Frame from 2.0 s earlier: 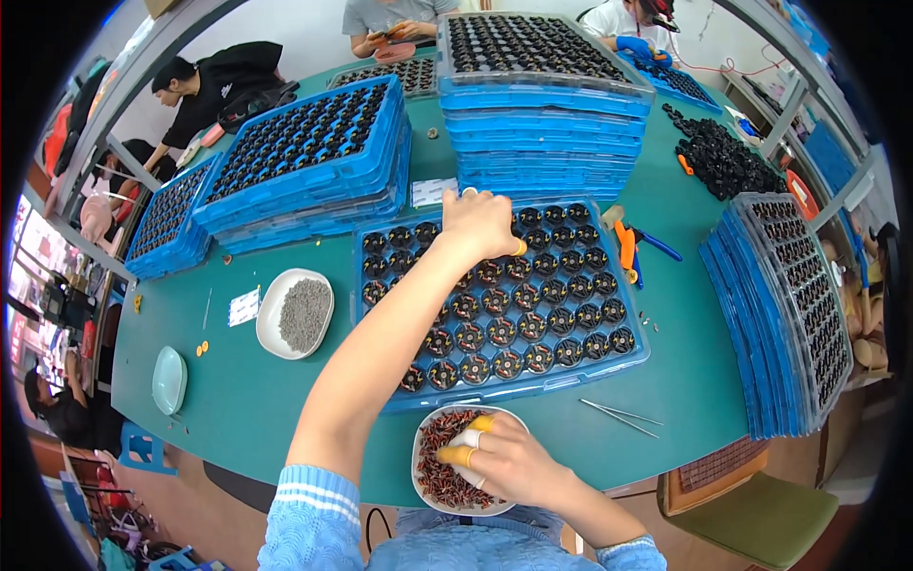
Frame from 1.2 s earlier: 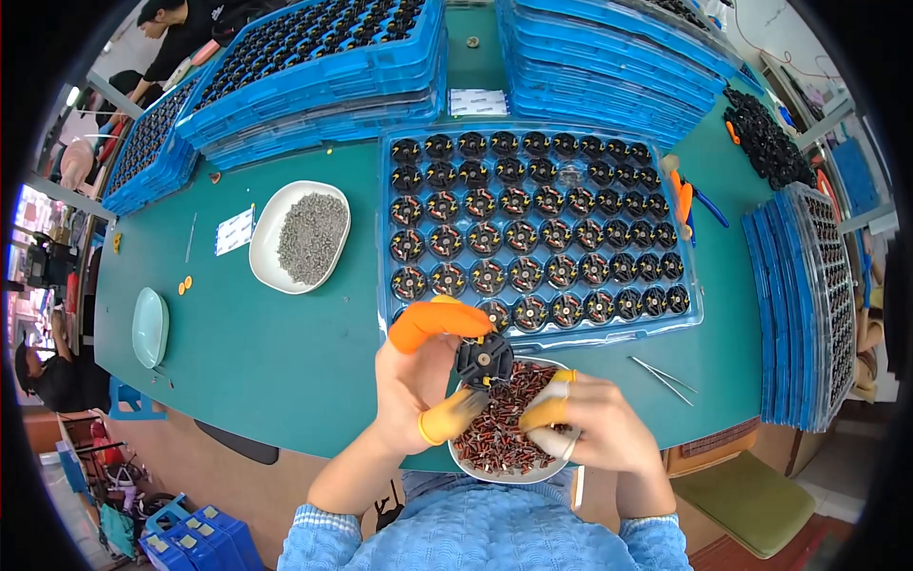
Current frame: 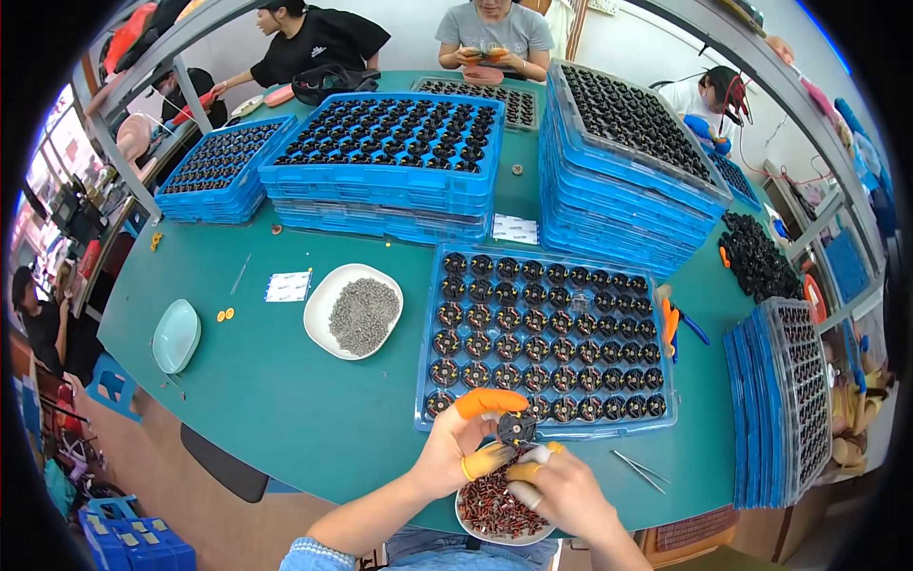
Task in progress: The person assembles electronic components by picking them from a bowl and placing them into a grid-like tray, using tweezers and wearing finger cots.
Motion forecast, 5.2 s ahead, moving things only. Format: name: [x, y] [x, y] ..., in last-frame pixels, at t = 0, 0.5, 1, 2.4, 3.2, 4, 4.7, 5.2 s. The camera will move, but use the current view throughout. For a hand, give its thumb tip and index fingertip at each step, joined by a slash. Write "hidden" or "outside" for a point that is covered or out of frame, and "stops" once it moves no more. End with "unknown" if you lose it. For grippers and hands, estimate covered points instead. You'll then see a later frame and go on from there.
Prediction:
round black motor end cap: [516, 428] [518, 433] [526, 444] [521, 432] [535, 468] [543, 460] [535, 474] [546, 478]
left hand: [511, 455]/[516, 401] [511, 459]/[519, 407] [516, 471]/[530, 416] [515, 458]/[528, 401] [525, 485]/[546, 444] [533, 480]/[552, 438] [544, 500]/[552, 448] [537, 501]/[543, 458]
right hand: [516, 483]/[517, 472] [526, 489]/[529, 481] [565, 454]/[565, 443] [552, 479]/[560, 462] [554, 480]/[560, 468] [563, 501]/[554, 475] [548, 497]/[573, 455] [559, 496]/[578, 451]

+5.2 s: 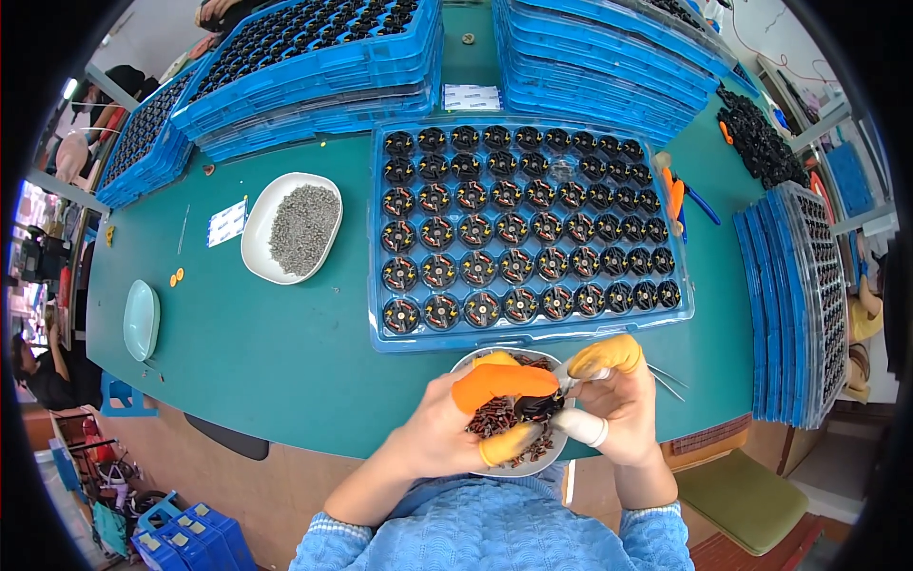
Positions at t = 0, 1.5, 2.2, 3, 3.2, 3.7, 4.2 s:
round black motor end cap: [539, 403] [500, 380] [519, 387] [488, 376] [508, 385] [508, 400] [451, 366]
metal tweezers: [665, 378] [665, 378] [665, 378] [644, 365] [609, 401] [542, 415] [651, 368]
left hand: [531, 431]/[533, 377] [503, 409]/[496, 348] [520, 421]/[523, 359] [493, 406]/[494, 343] [516, 422]/[521, 357] [505, 421]/[509, 372] [460, 400]/[457, 332]
right hand: [557, 427]/[577, 364] [522, 404]/[538, 398] [535, 419]/[552, 400] [646, 369]/[661, 356] [621, 394]/[615, 387] [554, 408]/[553, 400] [552, 408]/[550, 390]

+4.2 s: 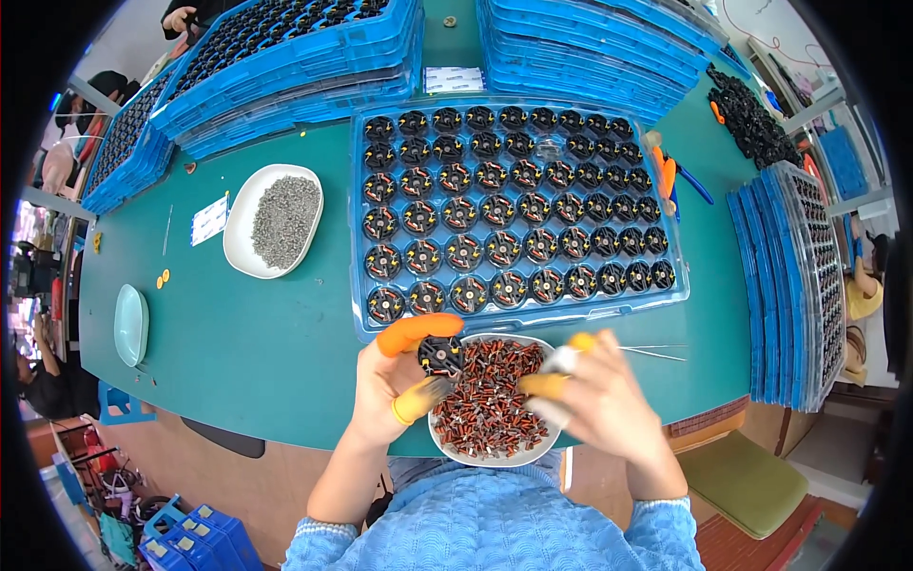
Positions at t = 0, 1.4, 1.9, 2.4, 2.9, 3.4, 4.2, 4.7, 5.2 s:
round black motor end cap: [441, 355] [487, 398] [504, 403] [506, 404] [508, 404] [511, 399] [510, 393] [510, 395] [496, 392]
left hand: [451, 391]/[446, 320] [478, 435]/[505, 353] [468, 415]/[514, 363] [503, 443]/[511, 367] [502, 444]/[510, 370] [505, 440]/[514, 365] [505, 430]/[512, 358] [507, 439]/[510, 362] [499, 411]/[512, 369]
right hand: [548, 396]/[545, 377] [568, 392]/[572, 376] [540, 415]/[543, 396] [529, 428]/[534, 408] [529, 428]/[531, 408] [535, 427]/[536, 412] [542, 414]/[549, 399] [532, 420]/[532, 408] [514, 430]/[533, 369]

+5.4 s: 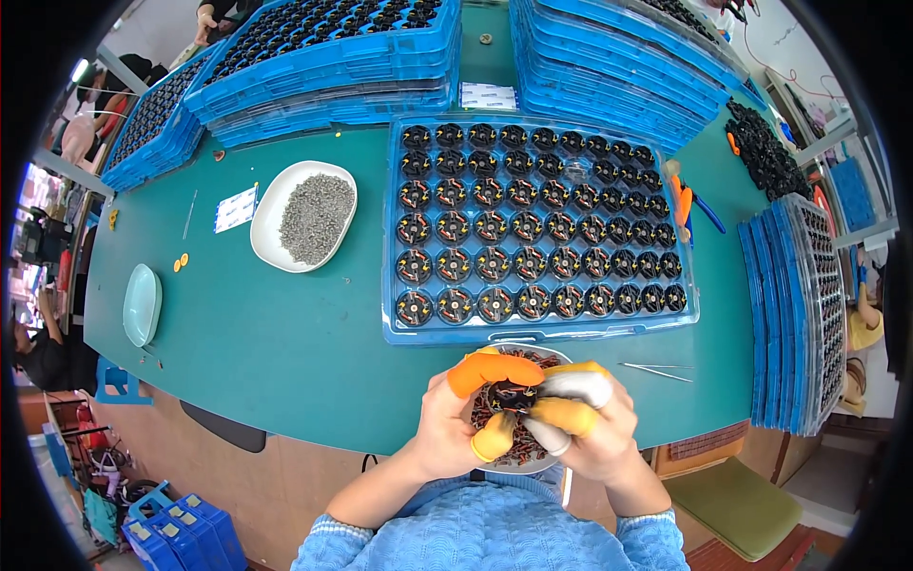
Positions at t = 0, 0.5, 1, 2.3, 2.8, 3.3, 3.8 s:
round black motor end cap: [512, 397] [528, 405] [536, 391] [511, 373] [523, 375] [537, 383] [536, 384]
left hand: [529, 426]/[529, 372] [549, 442]/[537, 379] [523, 423]/[529, 372] [523, 401]/[503, 342] [532, 408]/[514, 343] [537, 412]/[525, 352] [535, 415]/[521, 351]
right hand: [524, 425]/[545, 407] [539, 436]/[569, 389] [540, 413]/[570, 372] [523, 402]/[535, 384] [536, 409]/[549, 395] [555, 415]/[576, 377] [556, 410]/[576, 378]

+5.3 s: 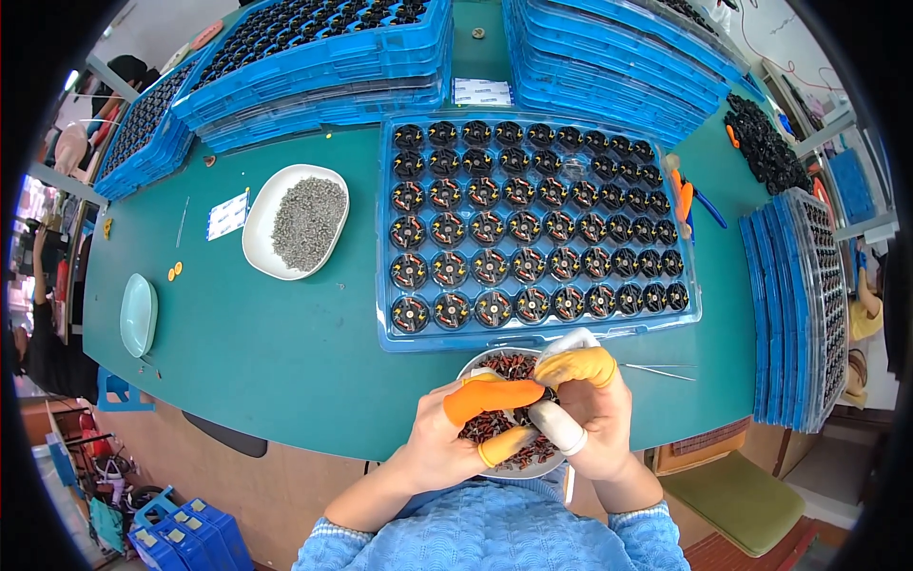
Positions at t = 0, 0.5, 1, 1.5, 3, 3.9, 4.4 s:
round black motor end cap: [536, 404] [444, 369] [464, 391] [474, 355] [579, 164] stops
round black motor end cap: [546, 161] [546, 161] [546, 161] [546, 161] [566, 160] [545, 372] [541, 369]
left hand: [526, 435]/[530, 387] [454, 401]/[432, 340] [476, 426]/[473, 361] [475, 377]/[484, 315] [571, 185]/[557, 148] [533, 403]/[550, 341] [535, 405]/[551, 338]
right hand: [535, 410]/[546, 370] [513, 429]/[512, 407] [534, 440]/[534, 422] [583, 411]/[584, 392] [620, 400]/[610, 382] [564, 399]/[566, 381] [558, 398]/[558, 383]

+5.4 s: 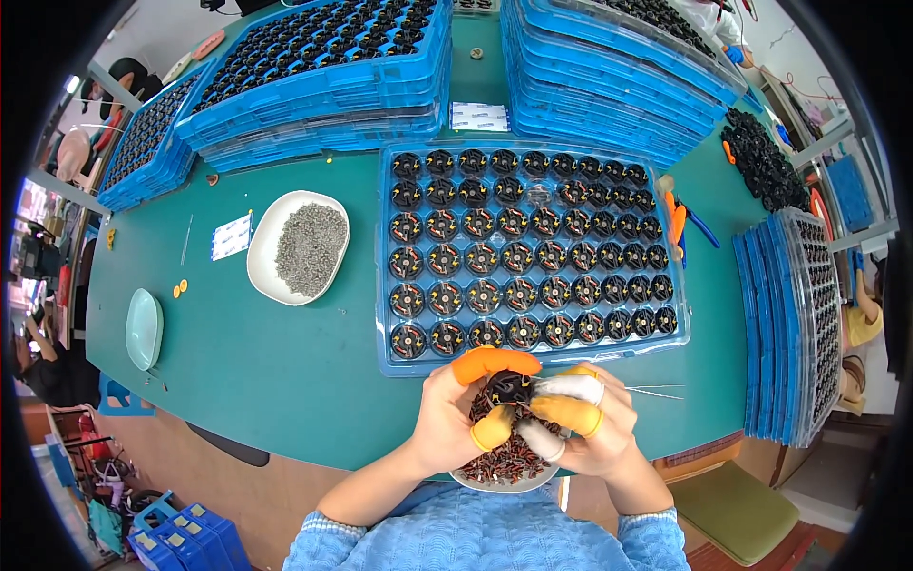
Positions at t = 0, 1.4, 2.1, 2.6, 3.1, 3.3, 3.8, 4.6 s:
round black motor end cap: [509, 388] [535, 396] [522, 382] [521, 394] [524, 393] [497, 375] [534, 387] [530, 405]
metal tweezers: [653, 390] [653, 390] [653, 390] [653, 390] [653, 390] [648, 391] [635, 395] [549, 421]
left hand: [526, 418]/[527, 364] [532, 420]/[538, 367] [521, 414]/[524, 355] [523, 410]/[533, 363] [525, 407]/[535, 358] [500, 399]/[503, 342] [524, 414]/[526, 360] [530, 434]/[529, 388]
right hand: [532, 412]/[543, 403] [549, 411]/[577, 368] [536, 410]/[556, 377] [539, 417]/[557, 392] [559, 415]/[569, 396] [636, 403]/[644, 384] [636, 403]/[646, 387] [553, 426]/[555, 417]

